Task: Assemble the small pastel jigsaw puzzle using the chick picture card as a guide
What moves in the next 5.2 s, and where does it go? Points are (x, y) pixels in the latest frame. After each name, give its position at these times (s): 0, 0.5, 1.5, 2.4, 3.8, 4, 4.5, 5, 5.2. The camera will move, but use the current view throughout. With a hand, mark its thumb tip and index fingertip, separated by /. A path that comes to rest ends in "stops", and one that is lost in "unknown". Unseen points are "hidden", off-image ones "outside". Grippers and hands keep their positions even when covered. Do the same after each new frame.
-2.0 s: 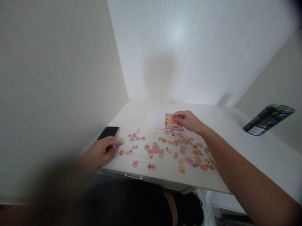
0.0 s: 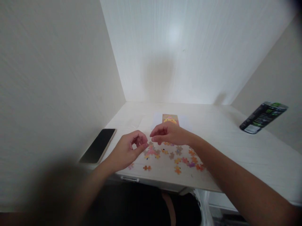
grey-beige jigsaw piece: (151, 138) (154, 143) (159, 153) (159, 154) (161, 155) (161, 155) (159, 153) (155, 150) (154, 148)
left hand: (149, 144)/(146, 145) (155, 148)/(156, 146) (153, 165)/(158, 158) (153, 166)/(157, 158) (150, 161)/(156, 156) (146, 153)/(150, 149) (150, 165)/(157, 157) stops
right hand: (154, 139)/(153, 139) (164, 148)/(162, 147) (166, 154)/(165, 156) (163, 154)/(161, 154) (161, 141)/(163, 139) (161, 146)/(161, 144) (162, 153)/(162, 154) (164, 154)/(161, 153) (165, 157)/(162, 157)

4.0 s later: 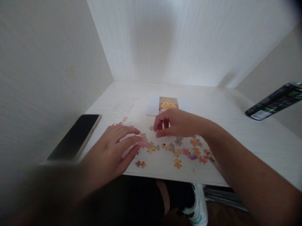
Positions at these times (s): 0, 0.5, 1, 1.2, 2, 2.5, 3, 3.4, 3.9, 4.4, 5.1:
grey-beige jigsaw piece: (158, 148) (155, 146) (151, 142) (149, 141) (141, 133) (128, 146) (129, 148) (130, 149) (131, 151) (130, 151) (129, 152)
left hand: (138, 148)/(144, 142) (144, 162)/(153, 151) (146, 163)/(154, 153) (145, 161)/(154, 151) (144, 139)/(143, 132) (127, 147)/(128, 148) (125, 150)/(131, 152) (127, 152)/(130, 153) (129, 153)/(133, 156) (130, 156)/(136, 158) (116, 144)/(118, 138)
right hand: (158, 138)/(158, 134) (159, 146)/(159, 146) (161, 147)/(158, 146) (163, 150)/(159, 150) (142, 142)/(147, 134) (143, 145)/(141, 145) (141, 150)/(140, 151) (142, 150)/(139, 151) (140, 151)/(138, 152) (140, 151)/(137, 151) (147, 124)/(147, 125)

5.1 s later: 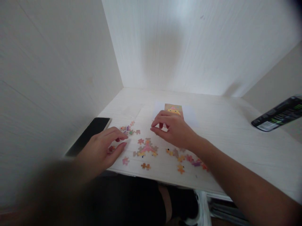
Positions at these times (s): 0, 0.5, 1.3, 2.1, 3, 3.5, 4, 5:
left hand: (125, 145)/(127, 140) (125, 144)/(129, 141) (120, 144)/(124, 144) (120, 127)/(127, 129) (118, 143)/(118, 141) (115, 129)/(119, 127) (118, 130)/(122, 131) (125, 126)/(127, 124)
right hand: (153, 129)/(153, 130) (166, 113)/(166, 113) (184, 100)/(186, 99) (183, 103)/(186, 103) (182, 104)/(183, 104) (181, 104)/(183, 105) (180, 105)/(181, 105) (179, 106)/(180, 106)

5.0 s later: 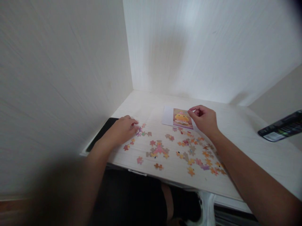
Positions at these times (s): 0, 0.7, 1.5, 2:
pale pink jigsaw piece: (143, 126) (144, 125) (145, 125) (153, 122)
left hand: (138, 127)/(139, 126) (142, 128)/(144, 129) (143, 124)/(146, 125) (153, 124)/(153, 123)
right hand: (190, 112)/(190, 112) (191, 112)/(191, 111) (191, 112)/(190, 111) (184, 113)/(184, 113)

